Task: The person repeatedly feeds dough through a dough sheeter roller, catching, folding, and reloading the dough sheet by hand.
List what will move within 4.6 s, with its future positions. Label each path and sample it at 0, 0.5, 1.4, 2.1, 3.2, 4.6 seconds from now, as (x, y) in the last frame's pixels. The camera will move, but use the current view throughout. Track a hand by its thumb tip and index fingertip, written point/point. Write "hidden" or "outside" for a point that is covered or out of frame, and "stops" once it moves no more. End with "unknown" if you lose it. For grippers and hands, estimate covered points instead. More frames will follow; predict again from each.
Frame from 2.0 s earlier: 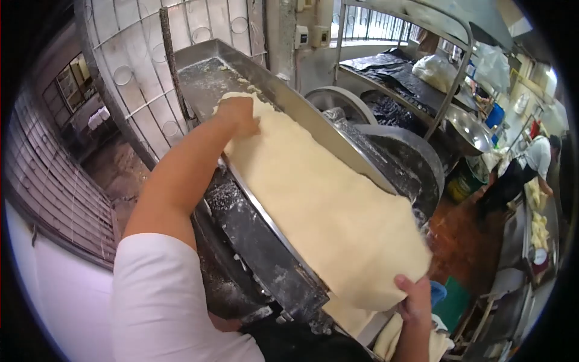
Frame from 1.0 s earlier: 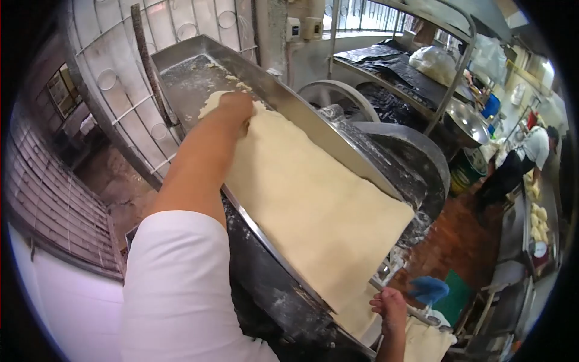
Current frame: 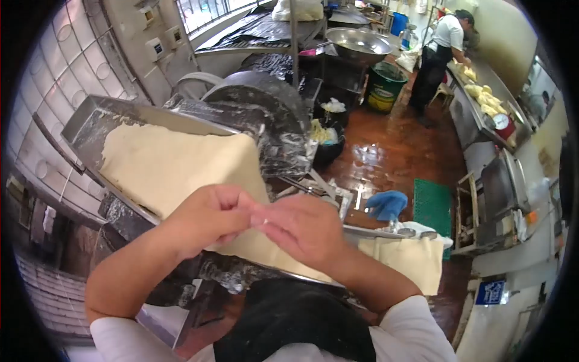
long pale dough sheet: (199, 167) (199, 167) (214, 204) (241, 205) (222, 192) (226, 187)
left hand: (253, 218)/(257, 219) (264, 326)/(276, 306) (230, 252)/(232, 241) (249, 245)/(253, 230) (246, 244)/(251, 239) (248, 247)/(256, 239)
right hand: (265, 230)/(260, 210) (355, 132)/(362, 119) (316, 246)/(315, 246) (351, 273)/(366, 280) (257, 231)/(264, 241) (238, 293)/(227, 277)

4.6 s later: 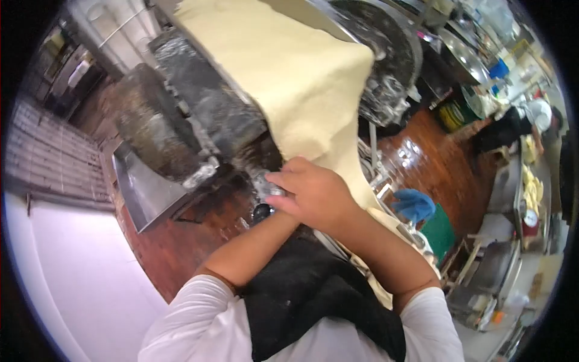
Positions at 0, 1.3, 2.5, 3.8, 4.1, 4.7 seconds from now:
long pale dough sheet: (303, 91) (295, 121) (297, 69) (426, 159) (423, 3) (223, 24)
left hand: (307, 157)/(314, 155) (301, 154)/(312, 151) (319, 158)/(323, 151) (311, 22)/(348, 35) unknown
right hand: (275, 202)/(274, 176) (384, 239)/(389, 238) (353, 94)/(336, 98) unknown

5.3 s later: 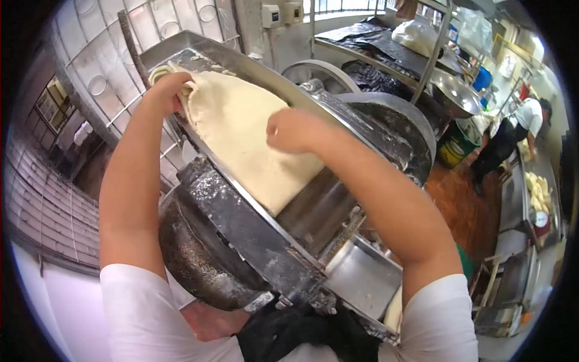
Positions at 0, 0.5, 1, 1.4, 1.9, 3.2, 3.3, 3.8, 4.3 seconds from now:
long pale dough sheet: (246, 136) (254, 144) (257, 144) (274, 143) (260, 148) (332, 233) (334, 236) (335, 240) (346, 250)
left hand: (194, 76)/(197, 80) (188, 74)/(190, 79) (196, 85)/(198, 90) (220, 69)/(210, 56) (232, 96)/(213, 95) (264, 104)/(244, 104) (267, 101)/(248, 103) (267, 105)/(244, 107) (265, 106)/(244, 98)
right hand: (274, 143)/(276, 138) (424, 231)/(416, 228) (378, 260)/(370, 258) (343, 232)/(331, 234) (324, 205)/(309, 204) (362, 248)/(357, 245) (366, 253)/(361, 251) (381, 270)/(378, 272) (393, 283)/(392, 285)

